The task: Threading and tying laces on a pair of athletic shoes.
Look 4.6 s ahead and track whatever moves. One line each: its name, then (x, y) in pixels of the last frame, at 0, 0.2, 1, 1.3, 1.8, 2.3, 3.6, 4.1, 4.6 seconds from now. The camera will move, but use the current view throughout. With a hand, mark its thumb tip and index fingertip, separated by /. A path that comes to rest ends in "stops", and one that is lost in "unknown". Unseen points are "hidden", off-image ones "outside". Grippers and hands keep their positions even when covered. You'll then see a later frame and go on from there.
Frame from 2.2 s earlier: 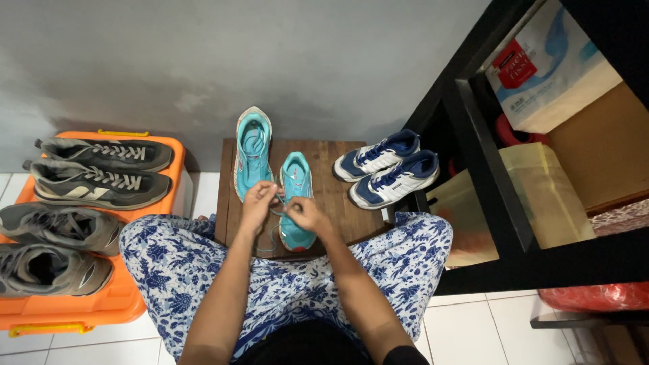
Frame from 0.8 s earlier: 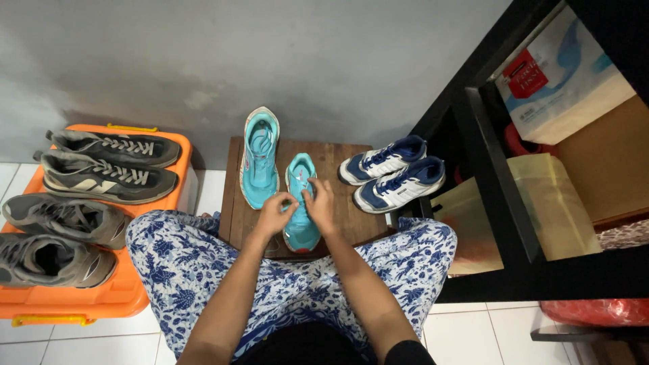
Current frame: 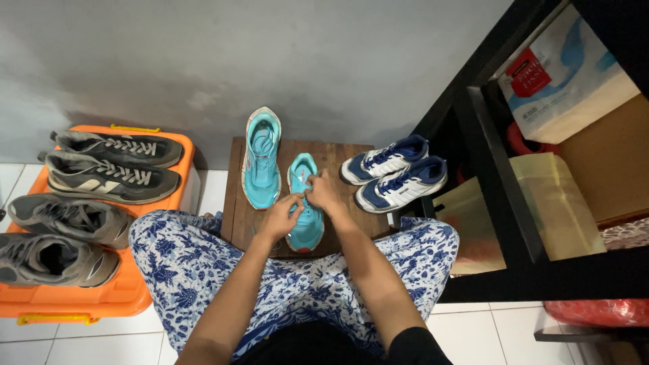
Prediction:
turquoise shoelace: (302, 201) (303, 201) (302, 201) (304, 202) (306, 202) (306, 201) (311, 198) (315, 196) (309, 199)
left hand: (303, 207)/(300, 208) (304, 206)/(302, 208) (298, 206)/(299, 204) (302, 205)/(303, 205) (303, 202)/(305, 202) (304, 201)/(304, 200) (300, 204)/(302, 199) (293, 208)/(296, 197) (295, 206)/(297, 195)
right hand: (307, 191)/(308, 185) (307, 187)/(309, 184) (306, 187)/(309, 184) (305, 187)/(308, 183) (313, 202)/(311, 197) (311, 204)/(309, 198) (328, 192)/(326, 192) (366, 182)/(367, 182) (323, 199)/(321, 197)

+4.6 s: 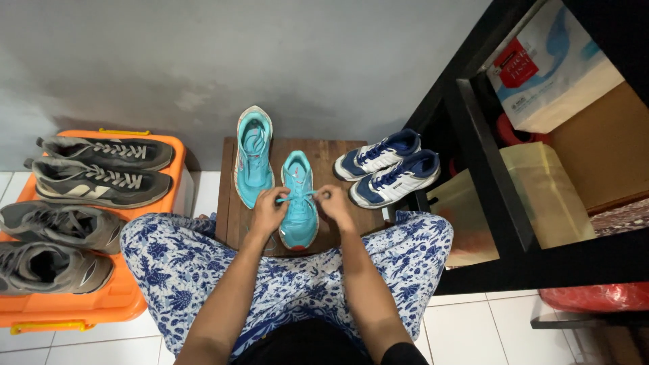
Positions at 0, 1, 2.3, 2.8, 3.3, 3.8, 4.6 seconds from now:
turquoise shoelace: (301, 196) (315, 191) (309, 195) (310, 196) (311, 194) (299, 191) (296, 193)
left hand: (288, 204)/(289, 192) (295, 208)/(288, 189) (294, 200)/(295, 190) (299, 203)/(301, 193) (319, 213)/(317, 208) (286, 190)/(281, 198) (277, 196)/(278, 196)
right hand: (316, 196)/(314, 194) (365, 177)/(365, 176) (326, 192)/(319, 190) (323, 194)/(323, 186) (314, 184)/(313, 175) (321, 188)/(317, 183) (311, 193)/(315, 186)

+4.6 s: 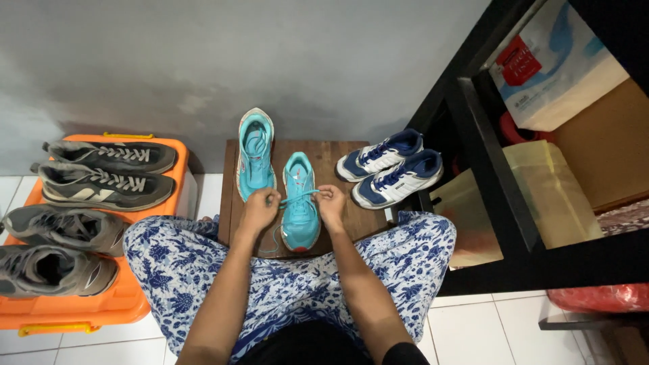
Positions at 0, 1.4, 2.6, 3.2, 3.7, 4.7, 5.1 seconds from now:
left hand: (280, 198)/(281, 198) (301, 199)/(309, 197) (310, 215)/(315, 208) (313, 218)/(316, 210) (311, 218)/(314, 215) (315, 222)/(319, 219) (313, 226)/(318, 215)
right hand: (314, 194)/(318, 188) (312, 196)/(316, 190) (312, 194)/(317, 189) (312, 195)/(315, 189) (305, 192)/(303, 188) stops

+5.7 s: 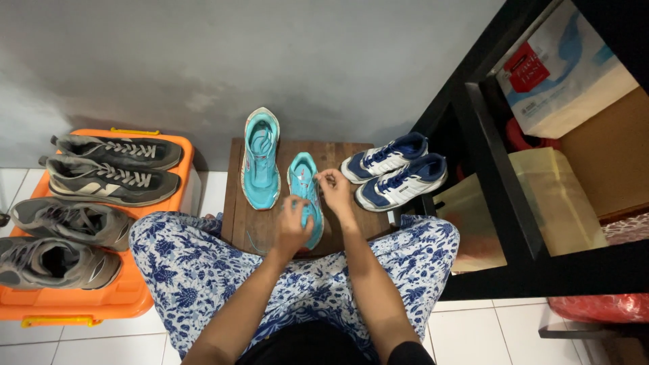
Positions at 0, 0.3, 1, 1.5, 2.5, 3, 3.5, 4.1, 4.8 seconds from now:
turquoise shoelace: (309, 191) (307, 194) (317, 190) (315, 196) (325, 187) (320, 196) (290, 206) (286, 206) (295, 202)
left hand: (311, 215)/(310, 204) (307, 217)/(281, 194) (307, 215)/(292, 196) (306, 213)/(303, 193) (306, 215)/(301, 193) (305, 215)/(301, 193) (293, 204)/(297, 198) (276, 188)/(280, 188) (301, 196)/(302, 191)
right hand: (318, 175)/(319, 174) (328, 170)/(327, 169) (340, 161)/(340, 161) (324, 199)/(324, 197) (364, 165)/(362, 171) (336, 183)/(332, 184) (281, 211)/(276, 205) (304, 201)/(304, 182) (302, 202)/(299, 192)

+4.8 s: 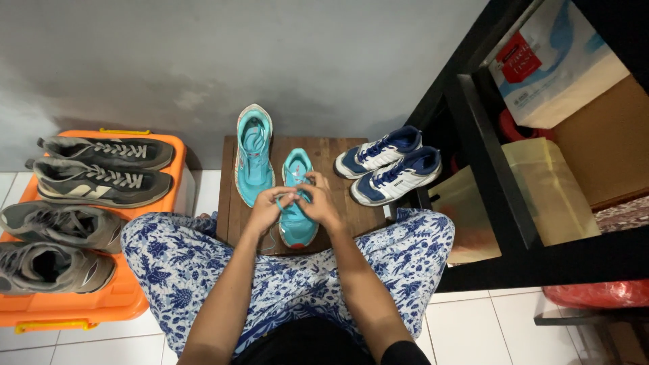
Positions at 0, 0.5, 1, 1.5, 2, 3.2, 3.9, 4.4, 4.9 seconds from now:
turquoise shoelace: (290, 199) (318, 190) (309, 192) (292, 195) (293, 198) (300, 206) (297, 205) (298, 204) (302, 196)
left hand: (295, 193)/(297, 187) (302, 222)/(289, 209) (291, 201)/(287, 199) (279, 188)/(275, 189) (286, 193)/(282, 188) (293, 210)/(290, 204) (297, 208)/(292, 201) (301, 205)/(296, 198) (294, 194)/(299, 193)
right hand: (297, 199)/(294, 189) (359, 175)/(354, 177) (340, 192)/(343, 176) (301, 199)/(300, 196) (292, 200)/(296, 201) (309, 208)/(306, 202) (295, 207)/(293, 205) (296, 213)/(294, 208) (308, 199)/(305, 199)

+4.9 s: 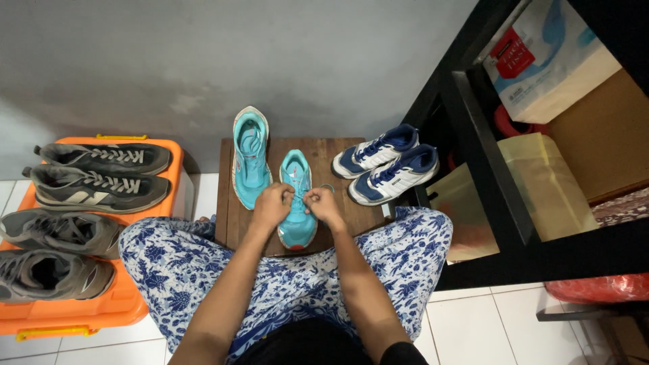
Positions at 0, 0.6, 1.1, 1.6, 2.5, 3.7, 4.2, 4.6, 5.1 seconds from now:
left hand: (291, 195)/(295, 193) (298, 183)/(295, 178) (297, 180)/(295, 179) (297, 180)/(295, 179) (284, 191)/(289, 184) (301, 178)/(299, 181) stops
right hand: (304, 199)/(302, 199) (306, 198)/(303, 196) (306, 195)/(303, 196) (305, 195)/(304, 197) (303, 195)/(299, 193) (302, 195)/(304, 189) (311, 195)/(311, 185) (301, 195)/(303, 186) (301, 195)/(301, 190)

